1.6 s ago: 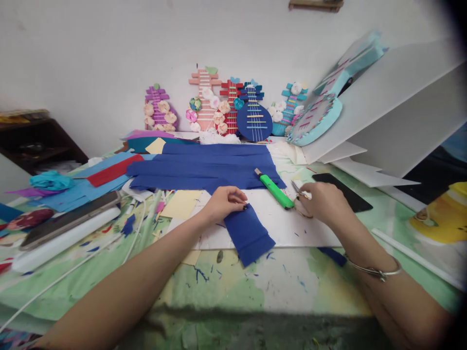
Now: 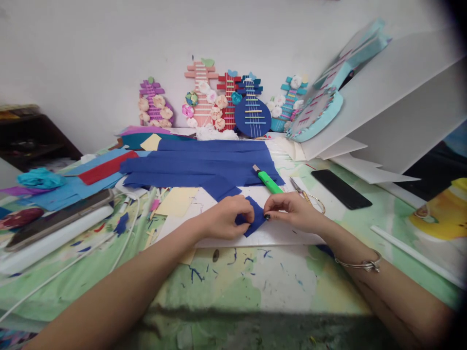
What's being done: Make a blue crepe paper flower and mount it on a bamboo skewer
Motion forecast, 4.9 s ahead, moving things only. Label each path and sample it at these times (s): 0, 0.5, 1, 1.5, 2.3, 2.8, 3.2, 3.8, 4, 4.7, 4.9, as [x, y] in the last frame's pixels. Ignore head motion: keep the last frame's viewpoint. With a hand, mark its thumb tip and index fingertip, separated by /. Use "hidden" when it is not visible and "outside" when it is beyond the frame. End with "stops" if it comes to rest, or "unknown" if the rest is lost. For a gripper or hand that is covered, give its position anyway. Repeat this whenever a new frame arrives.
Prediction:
small blue crepe paper piece: [252, 216] [255, 202] [254, 209] [255, 209] [225, 183] [256, 208] [256, 195] [252, 216] stops
left hand: [247, 224]/[251, 226] [249, 212]/[253, 215] [242, 223]/[247, 226] [244, 211]/[246, 210] [212, 163]/[207, 164] [248, 194]/[252, 195] [245, 199]/[249, 202] [240, 227]/[244, 232] [238, 228]/[248, 231] [243, 225]/[248, 230] [243, 226]/[248, 232]
right hand: [265, 215]/[266, 216] [272, 213]/[267, 215] [269, 221]/[265, 228] [267, 209]/[259, 207] [269, 288]/[237, 275] [270, 203]/[263, 190] [270, 204]/[266, 200] [267, 227]/[265, 230] [269, 226]/[268, 228] [260, 226]/[254, 229] [259, 226]/[254, 226]

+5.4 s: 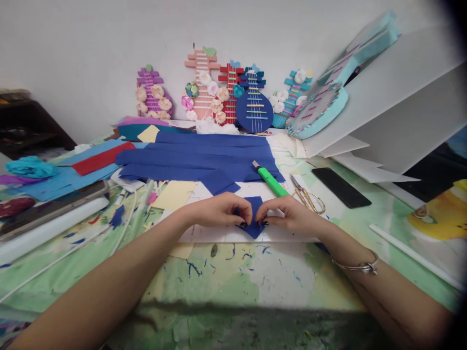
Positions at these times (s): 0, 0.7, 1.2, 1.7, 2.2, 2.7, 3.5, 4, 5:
left hand: [244, 222]/[250, 227] [247, 221]/[250, 215] [246, 221]/[250, 215] [244, 220]/[249, 223] [244, 220]/[249, 223] [251, 246]/[256, 236] [277, 281]/[259, 233] [276, 279]/[264, 231] [274, 280]/[264, 236]

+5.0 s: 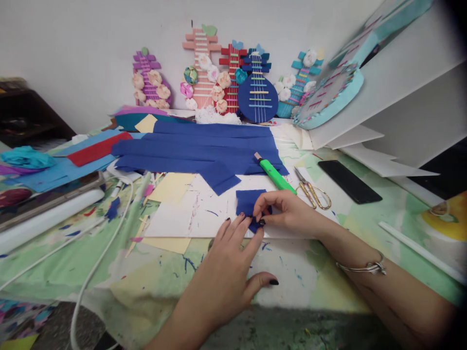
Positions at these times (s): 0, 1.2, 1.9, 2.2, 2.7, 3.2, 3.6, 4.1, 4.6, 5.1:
left hand: [274, 278]/[265, 232] [273, 275]/[264, 229] [272, 273]/[264, 229] [271, 272]/[264, 229] [268, 271]/[265, 230] [246, 227]/[254, 219] [245, 215]/[253, 212] stops
right hand: [263, 219]/[257, 219] [261, 215]/[255, 212] [263, 216]/[255, 212] [266, 215]/[257, 210] [274, 210]/[259, 215] [283, 244]/[257, 231] [282, 247]/[252, 235] [284, 248]/[254, 235] [285, 249]/[256, 238] [283, 249]/[253, 233]

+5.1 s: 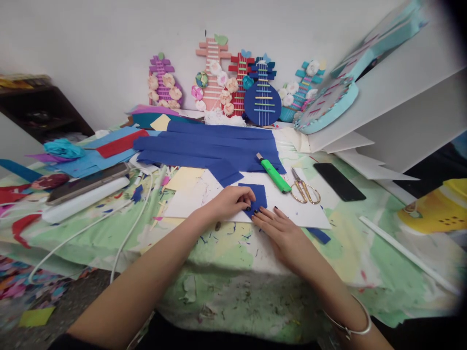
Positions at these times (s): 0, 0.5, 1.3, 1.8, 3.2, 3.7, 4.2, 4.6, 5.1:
small blue crepe paper piece: [256, 200] [256, 200] [256, 200] [256, 200] [254, 201] [256, 200] [252, 209] [257, 208] [257, 206]
left hand: [247, 205]/[254, 204] [247, 204]/[255, 201] [247, 204]/[255, 196] [246, 209]/[258, 197] [254, 241]/[256, 220] [254, 239]/[253, 218] [242, 223]/[246, 203] [253, 223]/[259, 219] [247, 214]/[252, 219]
right hand: [276, 233]/[252, 219] [276, 233]/[253, 223] [276, 234]/[251, 220] [273, 234]/[249, 220] [278, 229]/[260, 220] [276, 229]/[261, 219] [271, 228]/[262, 214] [282, 228]/[267, 205] [277, 218]/[270, 217]

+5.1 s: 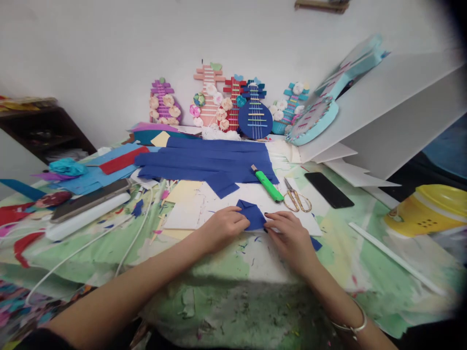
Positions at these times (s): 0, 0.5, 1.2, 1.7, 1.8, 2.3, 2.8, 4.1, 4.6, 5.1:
small blue crepe paper piece: [252, 217] [248, 206] [245, 213] stops
left hand: [243, 224]/[248, 229] [234, 210]/[240, 213] [237, 220]/[240, 226] [238, 222]/[241, 226] [239, 221]/[240, 224] [243, 215]/[244, 217] [243, 216]/[243, 219] [243, 222]/[247, 227] [236, 237]/[243, 239] [241, 228]/[248, 232]
right hand: [271, 228]/[264, 227] [264, 210]/[258, 214] [262, 224]/[257, 228] [259, 221]/[253, 225] [257, 220]/[251, 225] [249, 220]/[251, 217] [250, 221]/[251, 218] [250, 221]/[246, 222] [250, 220]/[246, 222] [251, 222]/[247, 216]

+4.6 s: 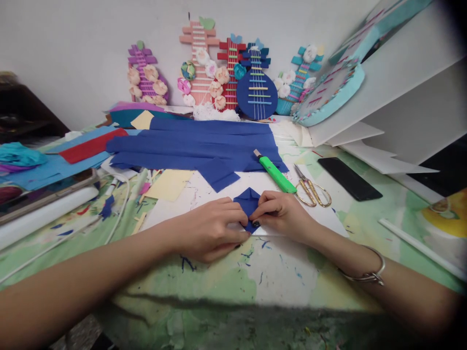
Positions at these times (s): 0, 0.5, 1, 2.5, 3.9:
left hand: [237, 244]/[247, 246] [243, 232]/[253, 237] [242, 214]/[253, 206] [240, 218]/[239, 215] [248, 252]/[257, 236]
right hand: [255, 218]/[250, 222] [256, 221]/[250, 214] [257, 221]/[256, 217] [256, 222]/[248, 222] [257, 220]/[249, 207]

